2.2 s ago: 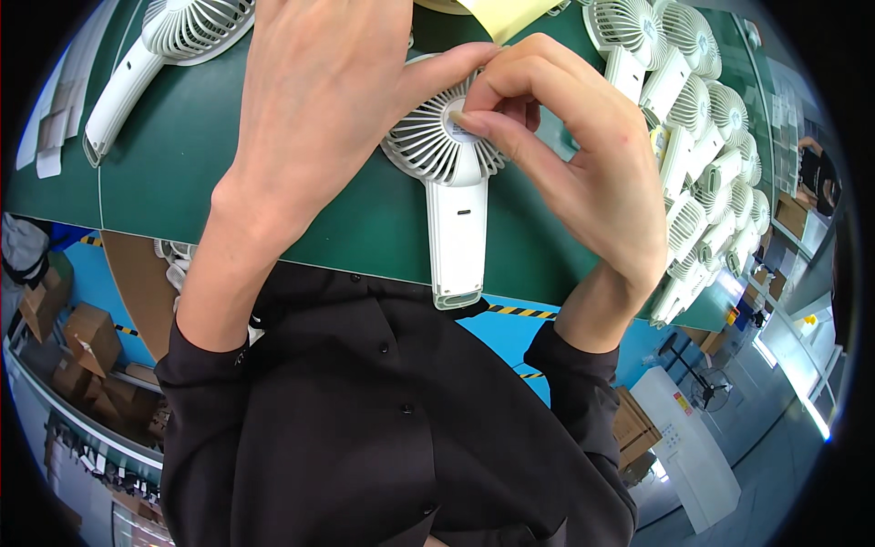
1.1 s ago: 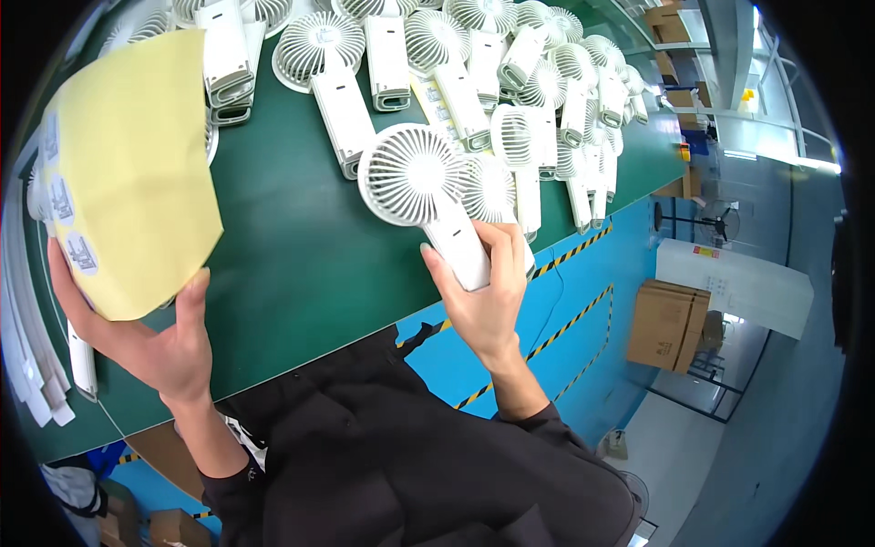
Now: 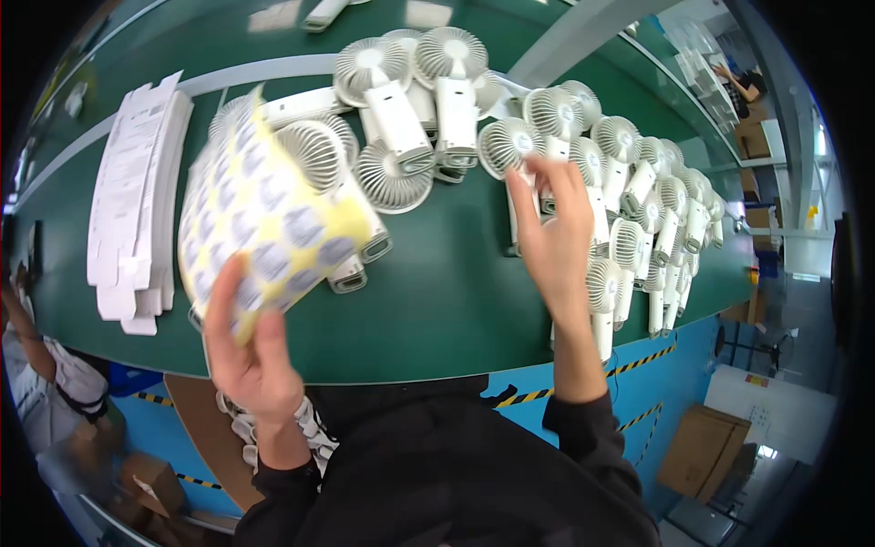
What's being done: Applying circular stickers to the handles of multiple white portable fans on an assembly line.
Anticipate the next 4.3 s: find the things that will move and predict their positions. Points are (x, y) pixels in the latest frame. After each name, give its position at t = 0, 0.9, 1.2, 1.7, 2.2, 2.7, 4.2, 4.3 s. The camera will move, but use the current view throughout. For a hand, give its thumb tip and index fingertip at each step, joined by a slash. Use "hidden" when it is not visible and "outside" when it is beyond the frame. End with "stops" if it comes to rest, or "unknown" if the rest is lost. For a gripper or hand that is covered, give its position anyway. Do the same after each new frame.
yellow sheet of round stickers: (260, 219) (301, 223) (335, 221) (343, 223) (346, 220) (355, 233) (316, 220) (316, 218)
white portable fan: (454, 85) (504, 221) (495, 254) (490, 255) (473, 260) (445, 301) stops
round printed sticker: hidden hidden hidden hidden hidden (447, 268) (426, 272) (426, 271)
left hand: (260, 312)/(222, 266) (309, 299)/(278, 259) (345, 290)/(307, 254) (345, 295)/(309, 260) (339, 286)/(320, 245) (387, 300)/(388, 271) (398, 252)/(356, 184) (399, 252)/(357, 184)
right hand: (520, 178)/(532, 166) (491, 253)/(487, 240) (494, 286)/(479, 282) (495, 288)/(480, 293) (464, 300)/(472, 290) (439, 299)/(447, 273) (437, 266)/(442, 250) (439, 261)/(444, 244)

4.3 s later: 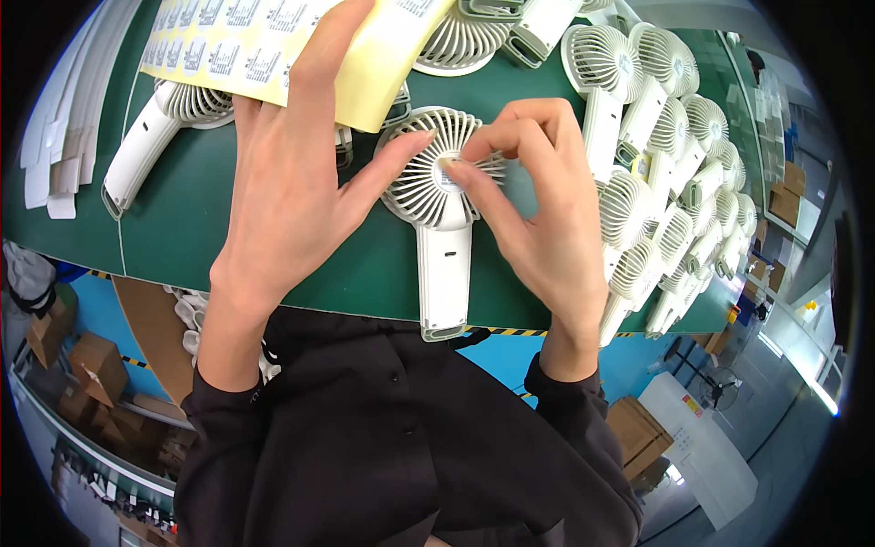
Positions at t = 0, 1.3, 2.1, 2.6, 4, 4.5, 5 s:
yellow sheet of round stickers: (294, 48) (366, 5) (127, 53) (141, 50) hidden (336, 17) (317, 45)
white portable fan: (443, 208) (685, 175) stops
white portable fan: outside outside outside outside (525, 163) (456, 192) (456, 192)
white portable fan: hidden hidden hidden hidden (722, 64) (722, 64) (715, 82)
round printed sticker: hidden hidden hidden hidden (620, 165) (608, 212) (658, 176)
left hand: (415, 132)/outside (359, 175)/(340, 82) (101, 169)/(91, 116) (131, 153)/(118, 106) unknown
right hand: (471, 163)/(490, 140) (672, 226)/(709, 219) outside outside (514, 222)/(605, 166) (512, 260)/(619, 197) (711, 74)/(746, 84)

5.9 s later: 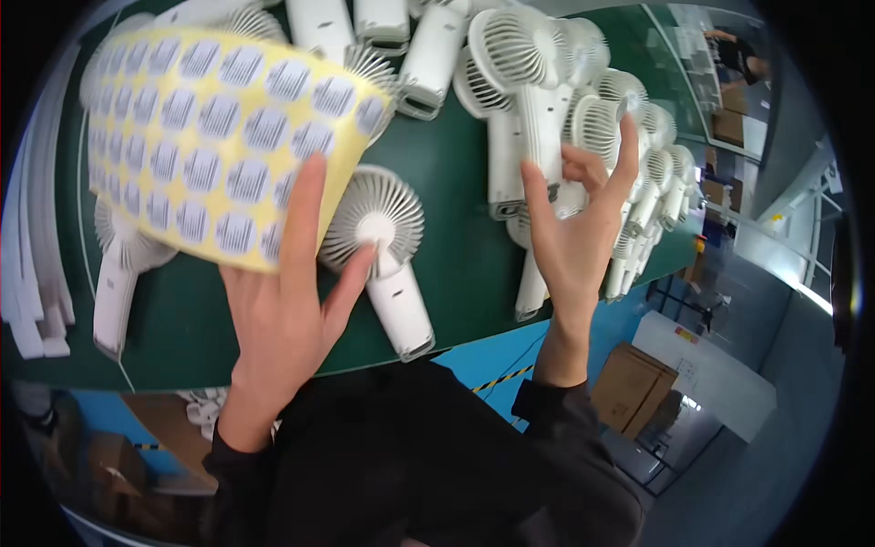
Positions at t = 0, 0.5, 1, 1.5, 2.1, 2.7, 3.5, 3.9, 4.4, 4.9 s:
yellow sheet of round stickers: (226, 144) (215, 154) (223, 164) (221, 170) (214, 159) (227, 163) (260, 157) (359, 129) (334, 224) (149, 254)
white portable fan: (383, 253) (383, 253) (383, 253) (383, 253) (383, 253) (425, 290) (513, 300) stops
white portable fan: (530, 82) (528, 91) (528, 91) (528, 91) (528, 91) (528, 91) (528, 91) (537, 66) (574, 185) (443, 249)
round printed sticker: (628, 107) (375, 228) (377, 227) (378, 227) (369, 225) (417, 279) (491, 266) (491, 266) hidden hidden
left hand: (356, 246)/(307, 165) (338, 223)/(295, 145) (341, 222)/(302, 146) (345, 217)/(303, 137) (334, 217)/(303, 142) (266, 244)/(195, 182) (391, 282)/(344, 198) (460, 271)/(493, 200) (430, 368)/(368, 299) (199, 339)/(185, 298)
right hand: (534, 170)/(623, 120) (399, 229)/(403, 213) (396, 226)/(401, 216) (395, 229)/(401, 216) (389, 205)/(391, 177) (436, 319)/(429, 292) (514, 248)/(553, 218) (524, 94)/(541, 79) (549, 223)/(541, 195) (445, 294)/(417, 273)

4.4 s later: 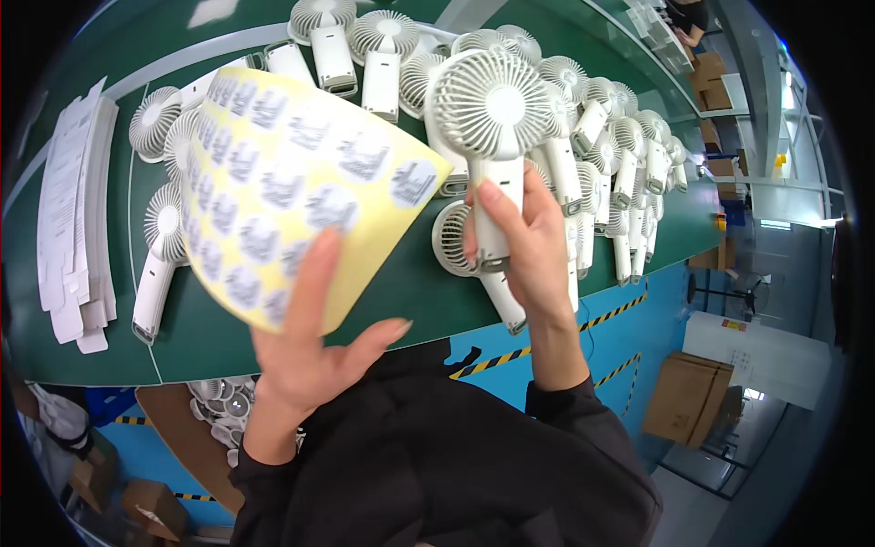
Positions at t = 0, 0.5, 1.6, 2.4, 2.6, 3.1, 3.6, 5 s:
yellow sheet of round stickers: (294, 191) (184, 224) (215, 189) (228, 206) (222, 205) (179, 218) (181, 221) (166, 234)
white portable fan: (492, 144) (397, 222) (394, 239) (351, 289) (351, 289) (351, 289) (351, 289) (504, 202)
round printed sticker: hidden hidden hidden (314, 278) (331, 262) (353, 252) (352, 252) (514, 180)
left hand: (397, 320)/(315, 233) (213, 296)/(205, 254) (191, 282)/(156, 194) (254, 302)/(247, 273) (241, 293)/(235, 267) (170, 277)/(147, 245) (168, 279)/(145, 247) (143, 293)/(124, 267)
right hand: (484, 183)/(480, 168) (407, 260)/(390, 253) (388, 304)/(374, 262) (339, 276)/(322, 248) (339, 272)/(316, 265) (373, 252)/(376, 241) (373, 249)/(376, 239) (492, 231)/(538, 189)

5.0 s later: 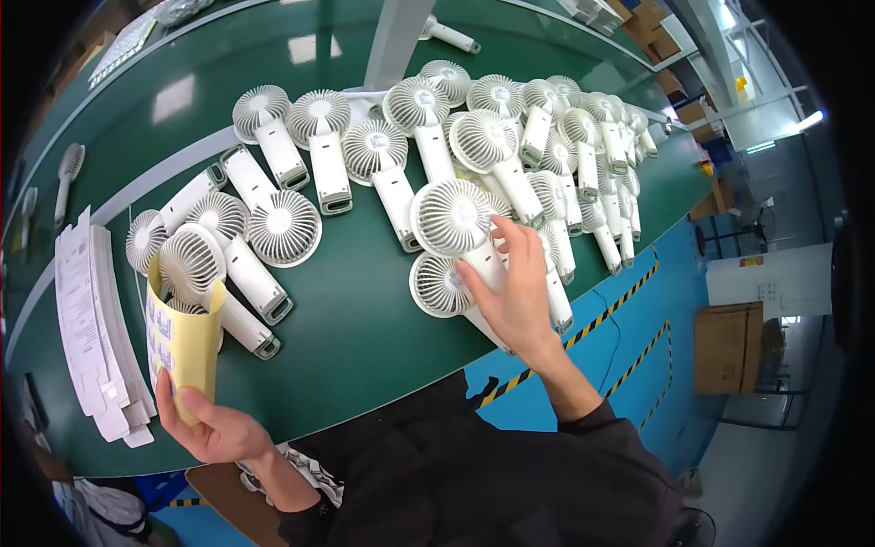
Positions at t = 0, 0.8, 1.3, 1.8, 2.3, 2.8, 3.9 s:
yellow sheet of round stickers: (185, 342) (180, 349) (195, 332) (191, 336) (246, 275) (168, 364) (220, 370)
white portable fan: (444, 33) (489, 54) (540, 18) (521, 100) (249, 340) (329, 291) (366, 335)
left hand: (177, 394)/(155, 375) (199, 399)/(173, 384) (207, 384)/(183, 366) (219, 379)/(206, 336) (313, 394)/(295, 343) (177, 399)/(148, 363) (280, 425)/(248, 400)
right hand: (466, 267)/(495, 217) (458, 41)/(472, 37) (528, 30)/(535, 36) (518, 169)/(494, 133) (316, 431)/(244, 351) (336, 360)/(342, 323) (292, 384)/(265, 336)

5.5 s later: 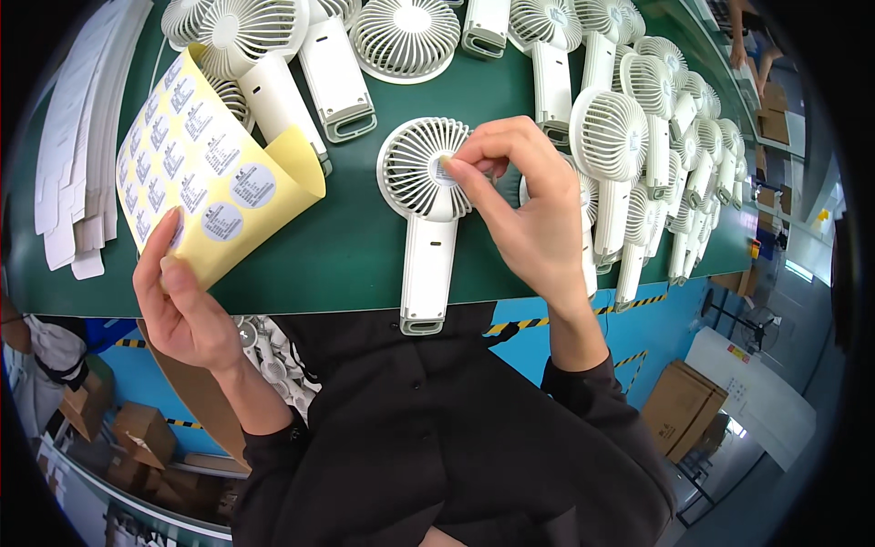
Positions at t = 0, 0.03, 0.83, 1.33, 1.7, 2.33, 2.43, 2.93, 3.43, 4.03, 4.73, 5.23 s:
yellow sheet of round stickers: (212, 171) (212, 170) (91, 215) (229, 89) (129, 131) (154, 132) (142, 133) (173, 85) (194, 132) (241, 96) (230, 96) (271, 75)
white portable fan: (431, 212) (431, 212) (473, 186) (679, 91) (677, 84) stops
white portable fan: hidden hidden hidden hidden hidden hidden hidden (586, 48) (553, 127) (426, 192) (407, 208) (407, 208)
round printed sticker: (444, 168) (445, 168) (501, 188) hidden hidden hidden hidden hidden hidden hidden hidden hidden
round printed sticker: hidden hidden hidden hidden hidden hidden hidden hidden hidden hidden (446, 160) (428, 163)
left hand: (161, 267)/(161, 220) (161, 268)/(161, 220) (104, 374)/(52, 306) (197, 165)/(145, 123) (134, 207)/(84, 202) (185, 224)/(133, 202) (172, 219)/(125, 199) (164, 179)/(126, 129) (191, 209)/(151, 153) (260, 198)/(230, 147) (314, 177)/(191, 90) (387, 167)/(304, 57)
right hand: (453, 171)/(460, 157) (451, 171)/(460, 154) (498, 264)/(583, 207) (675, 106)/(706, 112) (720, 83)/(737, 76) outside unknown

